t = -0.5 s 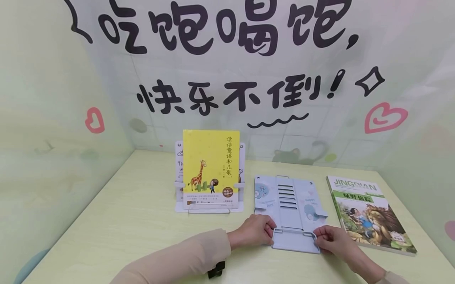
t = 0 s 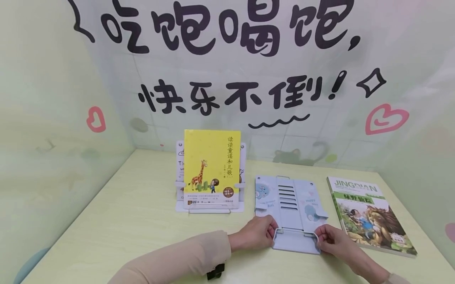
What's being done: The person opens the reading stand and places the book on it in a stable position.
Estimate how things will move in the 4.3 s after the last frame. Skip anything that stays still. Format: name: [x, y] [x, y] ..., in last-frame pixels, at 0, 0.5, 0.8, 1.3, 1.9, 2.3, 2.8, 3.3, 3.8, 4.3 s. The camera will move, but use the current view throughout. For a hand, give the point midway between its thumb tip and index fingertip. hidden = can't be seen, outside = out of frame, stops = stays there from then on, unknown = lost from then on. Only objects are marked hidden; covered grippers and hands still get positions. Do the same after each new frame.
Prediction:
left hand: [267, 239] [268, 239] [269, 240] [271, 242] [253, 193] [250, 192] [251, 193] [252, 192] [254, 191] [256, 191]
right hand: [309, 241] [310, 243] [311, 246] [313, 248] [326, 210] [319, 206] [315, 205] [317, 203] [322, 203] [326, 204]

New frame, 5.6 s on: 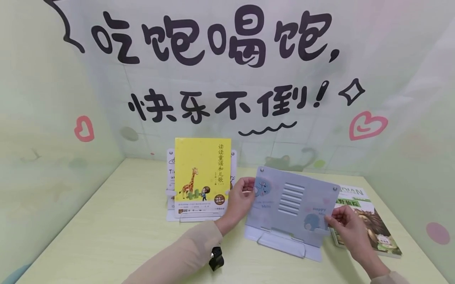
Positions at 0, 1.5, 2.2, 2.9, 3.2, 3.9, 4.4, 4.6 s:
light blue folding reading stand: [290, 211] [288, 213] [279, 220] [276, 221] [276, 219] [273, 214] stops
left hand: [249, 185] [295, 188] [289, 195] [286, 198] [284, 196] [271, 183] stops
right hand: [321, 214] [310, 228] [315, 211] [314, 217] [320, 216] unknown

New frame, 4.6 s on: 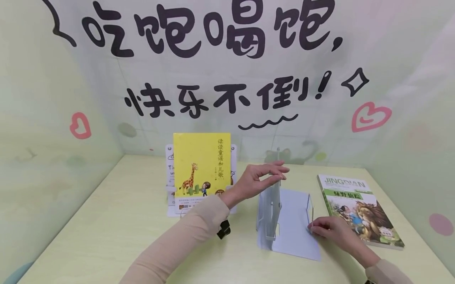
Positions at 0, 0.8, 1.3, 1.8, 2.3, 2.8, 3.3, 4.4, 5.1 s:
light blue folding reading stand: [274, 211] [282, 210] [286, 210] [288, 210] [290, 210] [292, 212] [293, 213] [293, 208] [294, 207]
left hand: [275, 178] [290, 182] [296, 183] [302, 185] [307, 188] [313, 190] [315, 192] [285, 165] [287, 171]
right hand: [303, 229] [302, 232] [302, 231] [302, 231] [302, 231] [301, 230] [300, 225] [292, 245] [286, 238]

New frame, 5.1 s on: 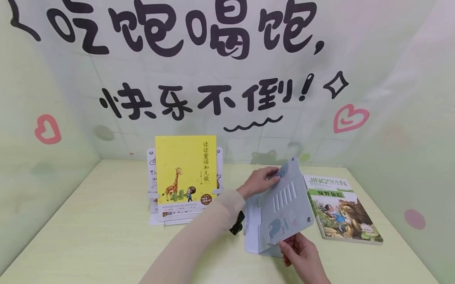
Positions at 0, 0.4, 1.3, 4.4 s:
light blue folding reading stand: [281, 209] [282, 205] [277, 189] [272, 187]
green and white book with lion cover: [341, 207] [341, 207] [341, 207] [341, 219]
left hand: [273, 173] [263, 170] [240, 175] [312, 226]
right hand: [274, 240] [287, 236] [302, 193] unknown

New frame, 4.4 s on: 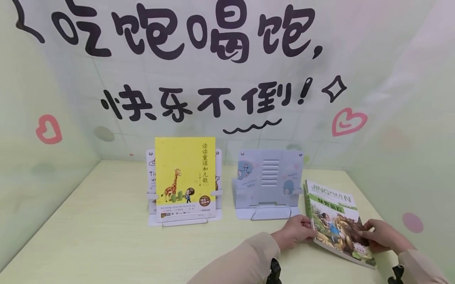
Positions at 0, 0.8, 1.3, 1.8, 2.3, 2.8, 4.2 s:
green and white book with lion cover: [338, 222] [344, 210] [323, 177] [294, 152] [283, 156] [282, 158] [270, 176]
left hand: [309, 228] [312, 225] [285, 193] [256, 168] [245, 167] [245, 169] [238, 183]

